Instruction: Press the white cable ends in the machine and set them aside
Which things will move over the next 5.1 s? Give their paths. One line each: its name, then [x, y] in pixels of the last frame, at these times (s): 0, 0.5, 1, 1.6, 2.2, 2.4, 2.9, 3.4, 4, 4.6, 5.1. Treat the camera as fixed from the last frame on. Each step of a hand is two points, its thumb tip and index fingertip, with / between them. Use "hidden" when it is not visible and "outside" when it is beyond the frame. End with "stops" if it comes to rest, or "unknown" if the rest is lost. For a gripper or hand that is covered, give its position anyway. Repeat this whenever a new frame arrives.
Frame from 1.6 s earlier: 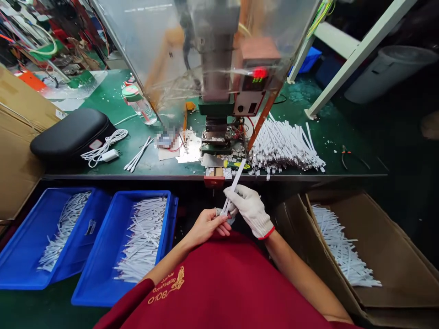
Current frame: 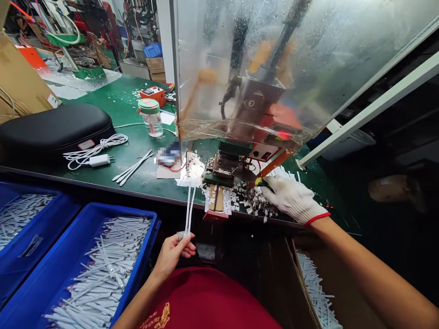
scraper with yellow-black handle: [258, 182] [249, 176] [229, 174] [225, 191] [221, 195] stops
pair of white cables: [190, 210] [191, 210] [185, 211] [197, 202] [227, 200] stops
left hand: [192, 234]/[195, 237] [192, 232]/[195, 235] [186, 235]/[191, 237] [198, 231]/[204, 234] [229, 228]/[230, 233] [232, 224]/[231, 229] [234, 221]/[234, 233] [233, 220]/[234, 233] [234, 219]/[235, 231] [238, 219]/[237, 228] [239, 219]/[237, 231]
right hand: [260, 186]/[264, 180] [253, 179]/[262, 180] [233, 178]/[240, 179] [231, 198]/[232, 192] [225, 201]/[219, 212] [225, 196]/[219, 204] [226, 192]/[219, 200] [227, 192]/[220, 199] [228, 188]/[221, 192] [225, 174]/[222, 181] [227, 175]/[222, 181]

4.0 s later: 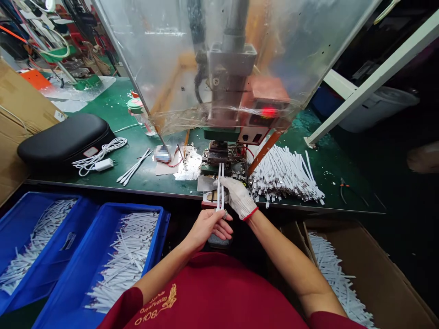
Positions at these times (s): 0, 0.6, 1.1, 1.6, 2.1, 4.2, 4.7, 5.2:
pair of white cables: [221, 187] [222, 189] [223, 188] [221, 200] [206, 227] hidden hidden hidden
pair of white cables: hidden hidden hidden hidden hidden [311, 162] [320, 179] [246, 206]
left hand: [227, 207]/[232, 218] [231, 208]/[234, 216] [232, 207]/[233, 219] [226, 228]/[224, 235] [206, 251]/[202, 258] [187, 226]/[184, 224] [250, 231]/[252, 238] [230, 218]/[240, 222]
right hand: [221, 177]/[217, 182] [219, 163]/[217, 171] [221, 164]/[217, 171] [222, 170]/[215, 177] [365, 162]/[335, 170] [316, 174]/[318, 173] [313, 179]/[307, 180] [246, 201]/[241, 202]

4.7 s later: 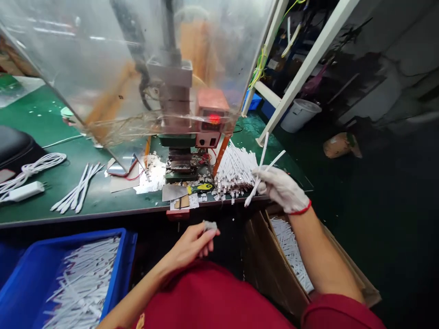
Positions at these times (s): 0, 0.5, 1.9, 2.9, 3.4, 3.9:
pair of white cables: [261, 171] [209, 206] [179, 192] stops
left hand: [214, 229]/[219, 235] [195, 221]/[206, 223] [185, 215]/[190, 224] [185, 214]/[192, 224] [184, 208]/[194, 222] [181, 207]/[194, 222]
right hand: [256, 172]/[254, 174] [206, 202]/[203, 203] [178, 185]/[175, 193] [177, 186]/[176, 192] [177, 172]/[175, 179] [176, 174]/[176, 178]

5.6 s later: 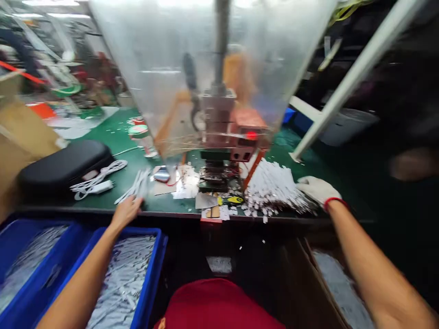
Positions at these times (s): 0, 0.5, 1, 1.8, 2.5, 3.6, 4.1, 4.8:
pair of white cables: hidden hidden [303, 164] [234, 207] [225, 208] [219, 202] stops
left hand: [144, 197]/[143, 203] [141, 218]/[142, 215] [192, 234]/[197, 235] [224, 239]/[228, 247] [226, 239]/[229, 246] [224, 224]/[228, 238] [221, 227]/[225, 242] [222, 224]/[227, 237]

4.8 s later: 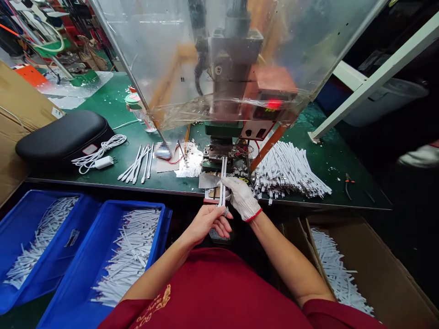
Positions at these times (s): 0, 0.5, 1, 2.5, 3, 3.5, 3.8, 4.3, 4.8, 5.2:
pair of white cables: [223, 183] [222, 184] [223, 184] hidden [142, 161] hidden hidden hidden hidden hidden
pair of white cables: hidden hidden hidden hidden hidden [347, 151] [293, 175] [243, 188] [236, 187] [222, 185]
right hand: [222, 178]/[219, 183] [222, 177]/[220, 183] [223, 159]/[220, 164] [300, 165]/[295, 174] [321, 174]/[319, 176] [341, 154]/[338, 157] [285, 178]/[283, 185] [236, 194]/[233, 197] [231, 196]/[229, 200] [220, 182]/[219, 189]

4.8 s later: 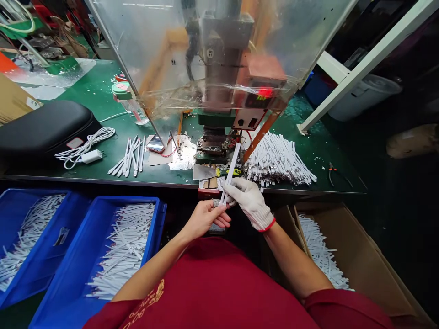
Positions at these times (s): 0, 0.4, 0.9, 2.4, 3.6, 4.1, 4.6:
pair of white cables: [230, 176] [216, 175] [216, 173] [216, 177] hidden [133, 157] hidden
left hand: [229, 205]/[228, 211] [219, 200]/[222, 204] [221, 195]/[224, 207] [220, 188]/[227, 203] unknown
right hand: [225, 184]/[223, 189] [214, 172]/[213, 180] [214, 170]/[214, 177] [214, 153]/[214, 156] [279, 166]/[275, 162] [302, 162]/[302, 159] [326, 146]/[321, 151]

